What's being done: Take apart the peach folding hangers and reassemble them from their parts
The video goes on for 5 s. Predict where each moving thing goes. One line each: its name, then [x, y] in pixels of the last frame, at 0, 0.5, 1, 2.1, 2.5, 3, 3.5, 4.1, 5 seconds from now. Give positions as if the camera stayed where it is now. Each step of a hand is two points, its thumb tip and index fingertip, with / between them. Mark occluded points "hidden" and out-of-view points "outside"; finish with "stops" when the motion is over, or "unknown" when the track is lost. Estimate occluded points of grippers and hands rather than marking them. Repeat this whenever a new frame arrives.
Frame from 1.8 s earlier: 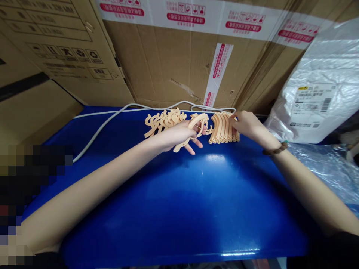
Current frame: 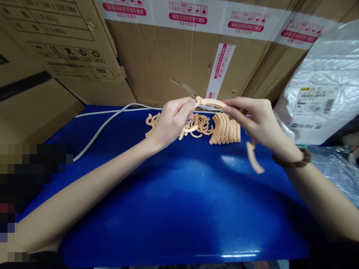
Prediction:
peach hanger hook: [196, 102] [198, 109] hidden hidden hidden hidden hidden hidden hidden
peach curved hanger arm: [216, 104] [237, 103] [245, 101] [214, 115] [235, 97] [244, 125] [237, 128] stops
peach notched hanger end piece: [254, 156] [262, 152] [243, 157] [204, 123] [176, 104] [160, 117] [158, 118] hidden hidden
left hand: [195, 101]/[186, 116] [198, 113]/[198, 123] [209, 110]/[198, 122] [208, 109]/[211, 119] [182, 96]/[183, 104] [164, 116]/[163, 117] [168, 114]/[157, 117] [205, 153]/[205, 145] [200, 174]/[203, 155]
right hand: [225, 109]/[217, 108] [235, 96]/[221, 105] [244, 92]/[236, 93] [220, 119]/[220, 125] [236, 101]/[234, 106] [244, 125]/[242, 122] [240, 131]/[234, 129] [232, 149]/[220, 146] [212, 175]/[205, 160]

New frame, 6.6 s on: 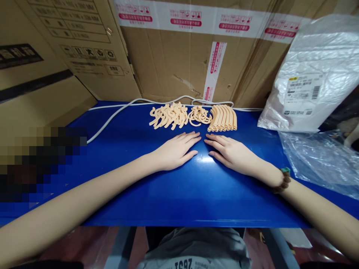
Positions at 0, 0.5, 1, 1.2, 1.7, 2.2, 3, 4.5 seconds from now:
right hand: [210, 153]/[204, 140] [209, 153]/[204, 141] [209, 153]/[204, 141] [210, 153]/[204, 141] [209, 153]/[204, 141] [209, 153]/[204, 141] [209, 153]/[204, 141] [205, 113]/[207, 112]

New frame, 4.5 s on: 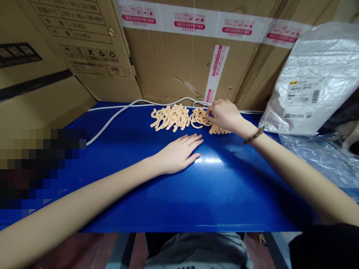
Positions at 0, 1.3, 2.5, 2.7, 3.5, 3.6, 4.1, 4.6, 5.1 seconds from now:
peach hanger hook: [206, 117] [211, 153] [209, 149] [208, 148] [201, 146] stops
left hand: [200, 155]/[203, 141] [194, 142]/[203, 131] [203, 160]/[196, 159] [203, 160]/[204, 156] [196, 158]/[206, 160] [196, 158]/[206, 160] stops
right hand: [207, 115]/[209, 114] [215, 161]/[214, 161] [215, 155]/[210, 153] [216, 155]/[210, 153] [242, 127]/[236, 121] [241, 128]/[235, 123] [238, 128]/[235, 124] [239, 128]/[237, 127] [241, 127]/[240, 130]

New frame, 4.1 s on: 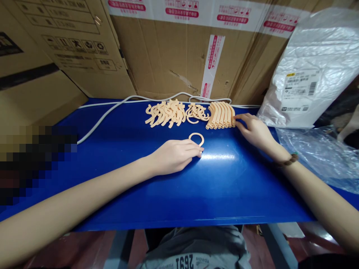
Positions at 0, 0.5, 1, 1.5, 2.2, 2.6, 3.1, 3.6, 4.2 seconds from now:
peach hanger hook: [197, 140] [197, 140] [196, 141] [197, 141] [203, 135] [202, 136] [202, 136] [202, 136] [204, 143]
peach curved hanger arm: [233, 114] [235, 112] [238, 114] [237, 114] [243, 115] [220, 118] [201, 148] [203, 154] [202, 160]
peach curved hanger arm: [230, 114] [230, 114] [234, 115] [234, 114] [241, 116] [219, 122] [201, 152] [209, 165] [209, 165]
left hand: [192, 154]/[200, 157] [192, 154]/[200, 157] [192, 154]/[200, 157] [192, 154]/[200, 157] [195, 158]/[209, 147] [193, 138]/[195, 111] [199, 152]/[194, 148] [201, 159]/[193, 157] [200, 166]/[199, 158]
right hand: [235, 123]/[232, 118] [236, 123]/[234, 122] [238, 121]/[238, 124] [236, 122]/[237, 121] [239, 121]/[248, 116] [230, 136]/[229, 129] [216, 161]/[214, 157] [212, 149]/[200, 145] [209, 149]/[210, 149]

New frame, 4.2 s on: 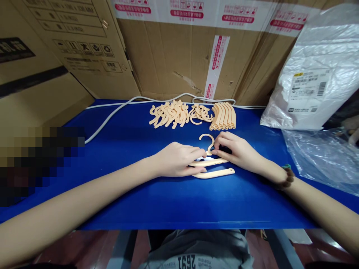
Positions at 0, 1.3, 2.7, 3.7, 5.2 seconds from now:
peach hanger hook: [208, 144] [213, 143] [215, 134] stops
peach curved hanger arm: [206, 163] [210, 161] [208, 160] [207, 153] [177, 121]
peach curved hanger arm: [213, 174] [216, 174] [212, 167] [209, 158] [209, 158]
left hand: [204, 168]/[203, 159] [202, 171]/[201, 174] [195, 158]/[190, 154] [197, 154]/[193, 154] [184, 121]/[177, 122]
right hand: [213, 151]/[214, 151] [221, 145]/[219, 140] [221, 138]/[222, 138] [222, 136]/[223, 137] [220, 142]/[220, 142]

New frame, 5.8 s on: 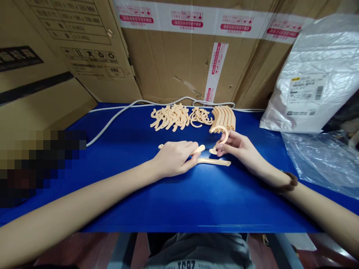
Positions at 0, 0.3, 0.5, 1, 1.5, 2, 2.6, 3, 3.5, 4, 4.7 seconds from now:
peach curved hanger arm: [182, 151] [181, 150] [184, 152] [188, 151] [189, 150] stops
left hand: [197, 151]/[192, 156] [197, 152]/[194, 153] [201, 157]/[202, 153] [200, 157]/[207, 149] [202, 158]/[209, 148] [203, 156]/[210, 145] [203, 157]/[210, 145] [202, 158]/[211, 146] [201, 158]/[209, 147] [202, 158]/[209, 148] [201, 158]/[208, 150]
right hand: [216, 146]/[221, 143] [215, 146]/[220, 142] [216, 145]/[219, 134] [218, 144]/[219, 130] [219, 145]/[216, 128] [219, 144]/[217, 128] [219, 145]/[216, 129] [217, 146]/[217, 131] [217, 147]/[219, 133] [216, 146]/[219, 130] [217, 145]/[216, 128]

